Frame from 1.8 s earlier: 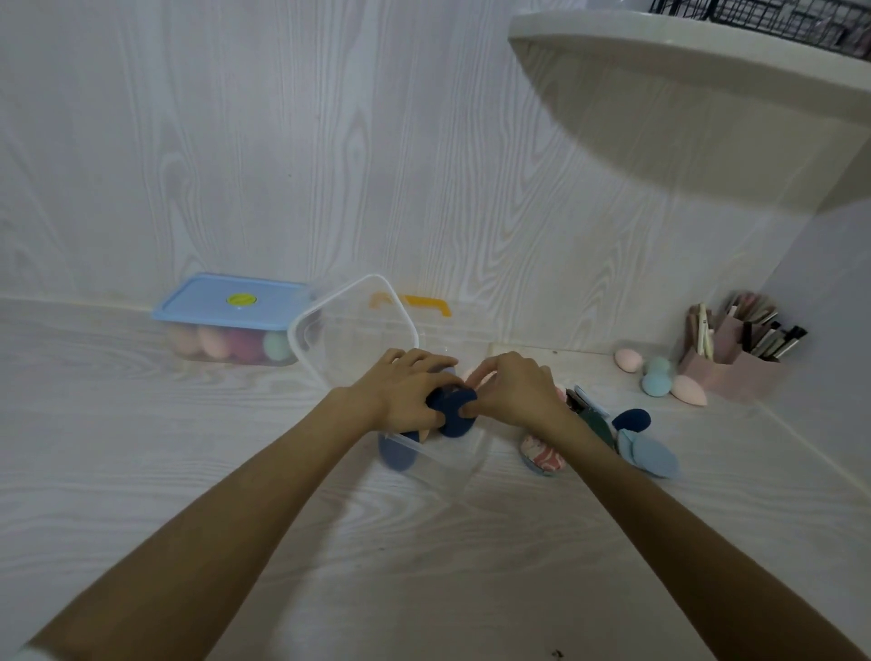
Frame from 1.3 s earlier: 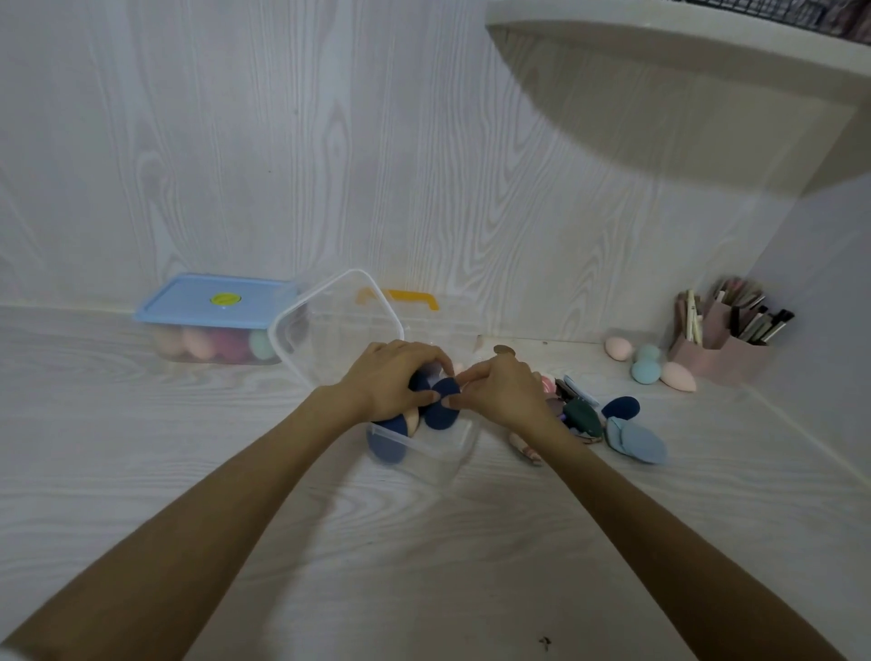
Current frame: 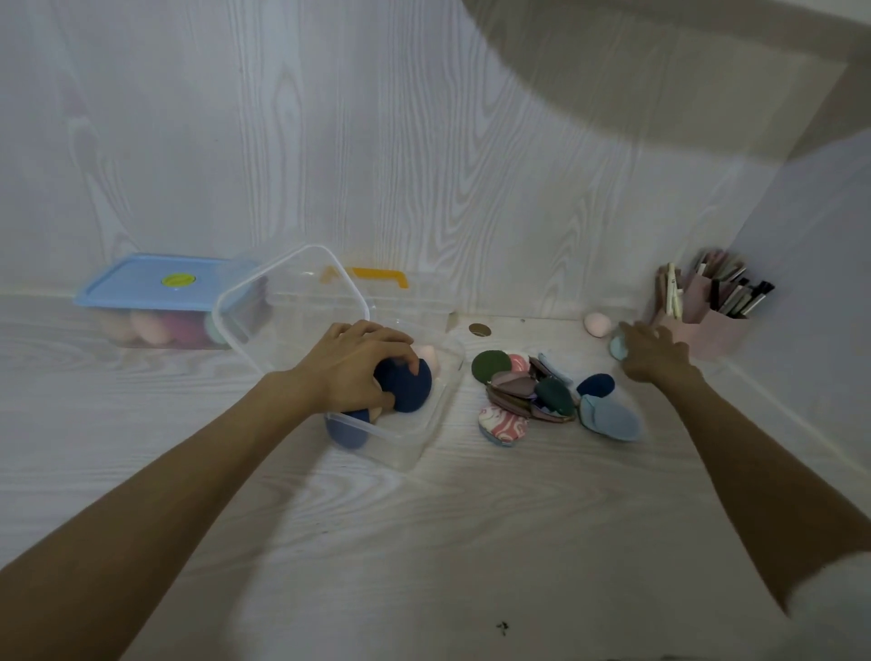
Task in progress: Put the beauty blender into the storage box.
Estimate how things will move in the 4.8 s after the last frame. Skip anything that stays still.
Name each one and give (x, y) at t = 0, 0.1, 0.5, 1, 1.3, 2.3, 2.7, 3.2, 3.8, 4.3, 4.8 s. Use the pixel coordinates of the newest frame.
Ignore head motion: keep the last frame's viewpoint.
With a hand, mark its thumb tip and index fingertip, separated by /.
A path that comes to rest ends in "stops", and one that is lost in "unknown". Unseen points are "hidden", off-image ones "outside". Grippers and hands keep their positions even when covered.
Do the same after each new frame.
large navy beauty blender: (410, 384) (411, 385) (421, 384) (457, 388) (447, 390) (458, 379) stops
light blue beauty blender: (618, 349) (619, 350) (620, 343) (544, 348) (482, 403) (463, 426) (465, 416) (471, 414) (460, 401) stops
pink teardrop beauty blender: (656, 354) (656, 354) (656, 354) (656, 354) (656, 354) (656, 354) (656, 354) (640, 356) (465, 426) (456, 449) (455, 445)
clear storage box with white-rimmed lid: (392, 408) (395, 408) (409, 404) (441, 410) (445, 412) stops
left hand: (390, 397)/(418, 367) (392, 397)/(420, 368) (402, 401)/(429, 366) (438, 383)/(459, 364) (431, 379)/(459, 361) (456, 388)/(457, 368) (454, 386)/(457, 366) (455, 386)/(456, 366) (463, 387)/(463, 378) (460, 385)/(464, 350) (460, 384)/(465, 353)
right hand: (628, 357)/(625, 321) (630, 362)/(623, 330) (611, 349)/(626, 335) (513, 358)/(514, 323) (477, 404)/(466, 375) (470, 418)/(454, 404) (664, 368)/(664, 331) (644, 358)/(658, 335) (472, 426)/(463, 405) (453, 417)/(454, 399) (456, 425)/(480, 412)

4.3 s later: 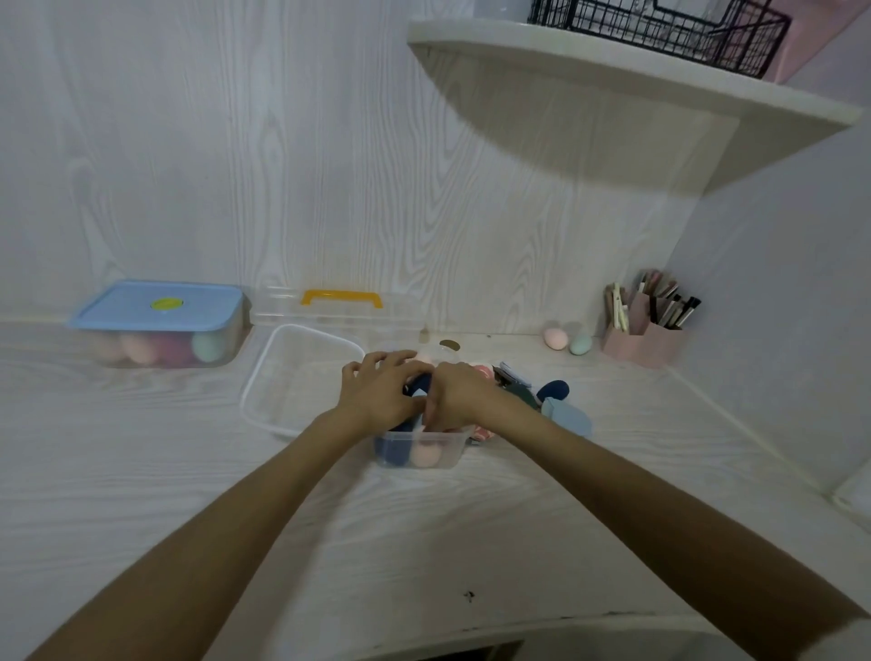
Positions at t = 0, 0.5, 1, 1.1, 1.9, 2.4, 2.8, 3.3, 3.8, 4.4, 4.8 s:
pale pink beauty blender: (555, 338) (555, 338) (553, 335) (552, 333) (526, 305) (438, 354) (437, 359) (430, 370) stops
left hand: (428, 391)/(432, 360) (429, 389)/(433, 363) (428, 387)/(434, 363) (428, 387)/(434, 362) (429, 388)/(432, 363) (429, 388)/(423, 373) (426, 384)/(424, 365) (425, 381)/(413, 371) (424, 383)/(420, 366) (425, 384)/(424, 364) (430, 384)/(429, 362)
right hand: (423, 419)/(424, 404) (426, 426)/(447, 415) (562, 342)/(558, 320) (564, 348)/(563, 317) (520, 304)/(525, 292) (442, 355)/(438, 337) (439, 369)/(441, 342) (434, 374)/(439, 349) (428, 369)/(436, 357) (582, 346)/(572, 323) (582, 354)/(578, 329)

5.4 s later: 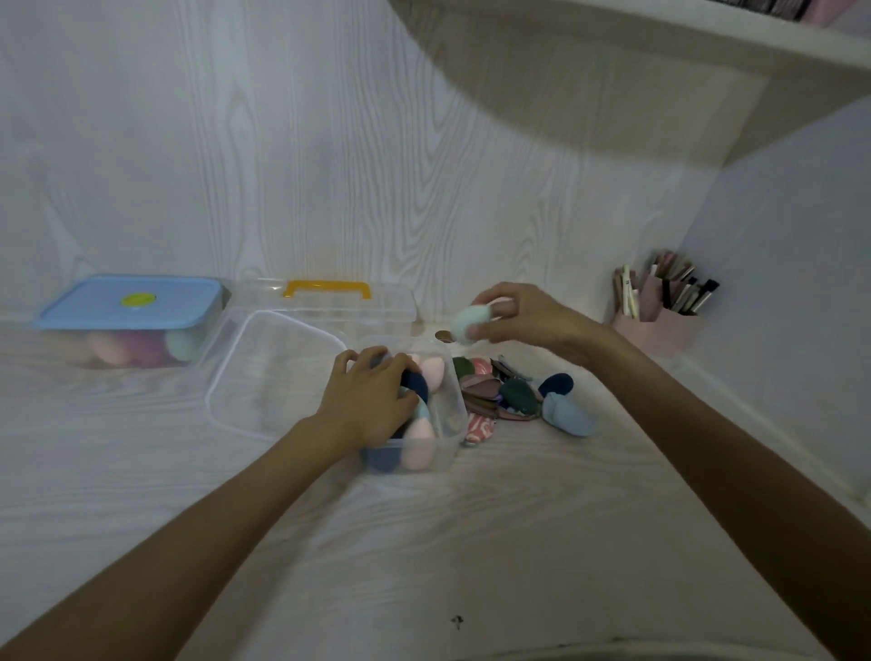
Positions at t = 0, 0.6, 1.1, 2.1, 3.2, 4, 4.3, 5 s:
mint green beauty blender: (471, 323) (400, 388) (394, 389) (227, 491) stops
small navy beauty blender: (555, 384) (555, 384) (555, 384) (553, 386) (376, 416) (377, 441) (373, 434) (382, 437)
clear storage box with white-rimmed lid: (410, 416) (410, 416) (410, 416) (410, 416) (372, 426) stops
left hand: (414, 382)/(417, 360) (408, 384)/(405, 370) (416, 380)/(420, 352) (416, 378)/(430, 367) (379, 392)/(388, 382) (375, 423)/(372, 409) (381, 423)/(391, 389) (413, 409)/(416, 401)
right hand: (469, 332)/(469, 309) (427, 383)/(431, 354) (420, 398)/(436, 380) (565, 383)/(555, 370) (386, 420)/(396, 404) (393, 429)/(408, 394) (393, 418)/(411, 400) (423, 445)/(408, 405)

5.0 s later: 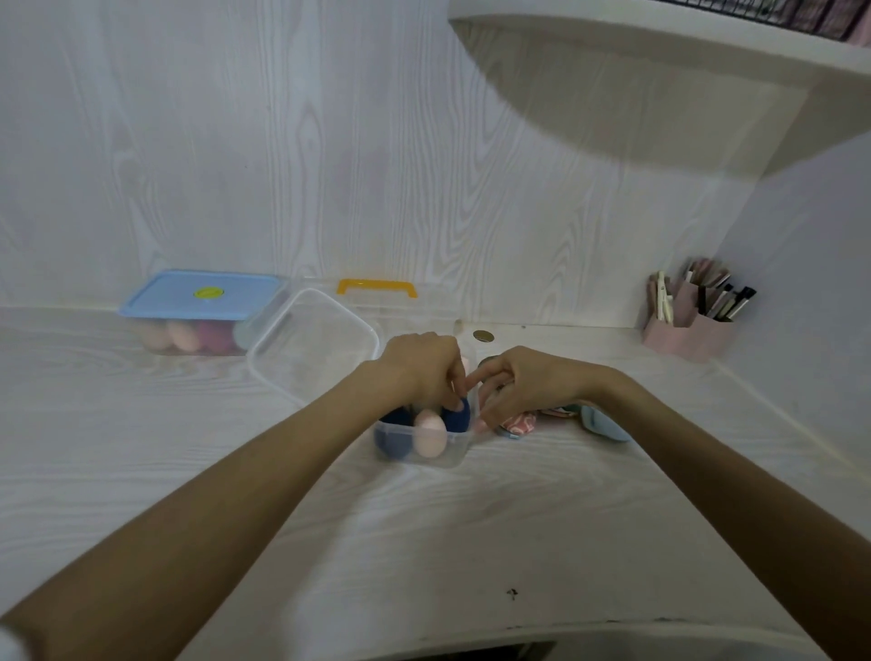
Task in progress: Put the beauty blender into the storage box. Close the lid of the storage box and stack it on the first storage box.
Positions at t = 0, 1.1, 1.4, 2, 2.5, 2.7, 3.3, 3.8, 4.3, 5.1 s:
small navy beauty blender: (456, 417) (158, 286) stops
clear storage box with white-rimmed lid: (427, 416) (373, 414) (377, 412) (400, 395) (408, 398) (407, 389) (422, 373) (419, 371) (428, 373) (222, 224)
left hand: (464, 400)/(465, 393) (315, 372)/(311, 378) (311, 313)/(345, 337) (285, 283)/(326, 286) (383, 376)/(398, 356) (389, 400)/(404, 367) (405, 390)/(423, 355) (411, 385)/(415, 372) (424, 386)/(413, 330) (136, 181)/(144, 200)
right hand: (476, 432)/(458, 396) (471, 331)/(464, 331) (461, 312)/(443, 314) (469, 284)/(454, 299) (467, 342)/(452, 345) (515, 336)/(493, 338) (510, 408)/(514, 371) (461, 394)/(449, 345) (446, 393)/(451, 340) (311, 213)/(300, 222)

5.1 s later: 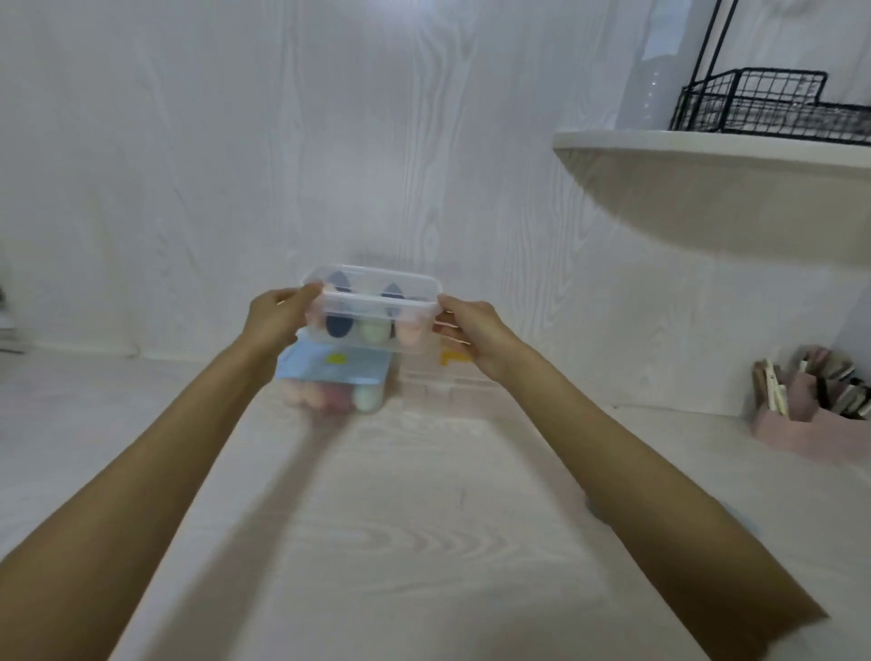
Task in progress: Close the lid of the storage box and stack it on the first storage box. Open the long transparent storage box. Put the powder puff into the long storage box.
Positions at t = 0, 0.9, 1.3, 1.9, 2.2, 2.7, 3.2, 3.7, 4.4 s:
clear storage box with white-rimmed lid: (372, 309) (335, 339) stops
long transparent box with orange handle: (456, 375) (456, 375) (474, 387) (487, 439) (485, 444) (484, 448) (485, 447) (484, 453) (495, 463)
mauve-brown powder puff: (621, 466) (621, 466) (621, 466) (621, 466) (621, 466) (621, 466) (621, 466) (621, 466) (637, 399)
left hand: (321, 279)/(320, 291) (267, 302)/(264, 327) (450, 405)/(439, 355) (425, 448)/(434, 448) (443, 452)/(454, 444) (446, 474)/(418, 414) (446, 462)/(401, 400) (448, 468)/(405, 388) (416, 436)/(420, 416)
right hand: (438, 301)/(427, 308) (390, 327)/(383, 336) (513, 386)/(510, 370) (530, 461)/(533, 418) (546, 465)/(532, 435) (540, 468)/(535, 429) (541, 358)/(542, 346) (563, 377)/(562, 370) (658, 403)/(643, 386)

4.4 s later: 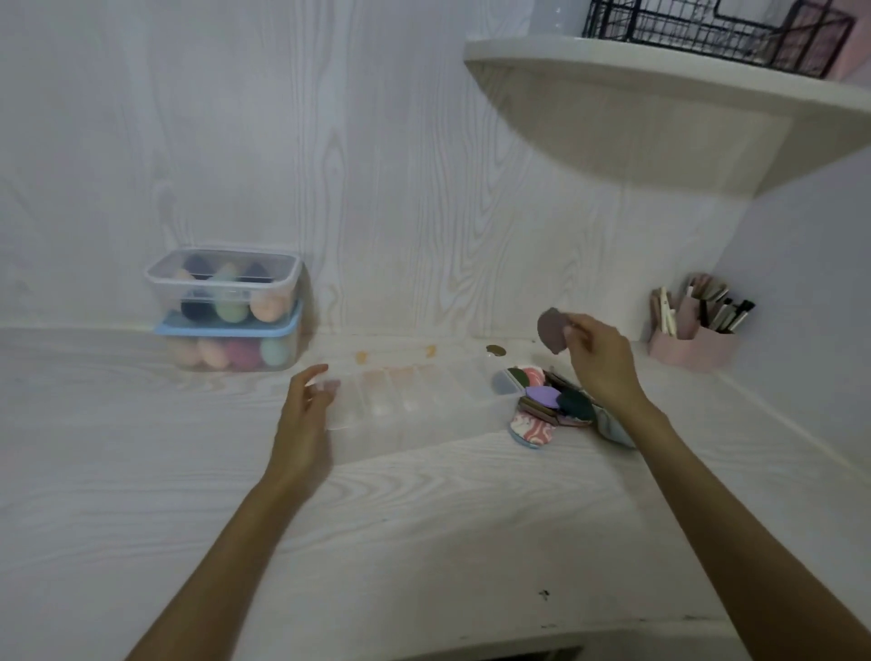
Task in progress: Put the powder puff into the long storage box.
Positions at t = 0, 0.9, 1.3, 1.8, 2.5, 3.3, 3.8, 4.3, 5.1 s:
mauve-brown powder puff: (553, 330) (333, 411) (334, 419) (335, 418) (332, 414) (325, 407) stops
purple powder puff: (543, 397) (543, 397) (543, 397) (536, 396) (384, 358) (336, 414) (330, 406) stops
pink and white patterned powder puff: (532, 429) (532, 429) (532, 429) (532, 429) (532, 429) (532, 429) (532, 429) (532, 429) (537, 409)
left hand: (332, 387)/(336, 366) (319, 388)/(338, 389) (338, 418)/(341, 404) (336, 421)/(340, 412) (337, 413)/(340, 402) (338, 415)/(333, 393) (344, 410)/(338, 400) (340, 417)/(337, 401) (342, 421)/(339, 401)
right hand: (571, 331)/(558, 317) (328, 397)/(345, 387) (345, 407)/(351, 399) (528, 399)/(555, 415) (412, 343)/(400, 350) (336, 394)/(339, 412) (336, 410)/(332, 396) (466, 348)/(462, 352) (544, 395)/(539, 397)

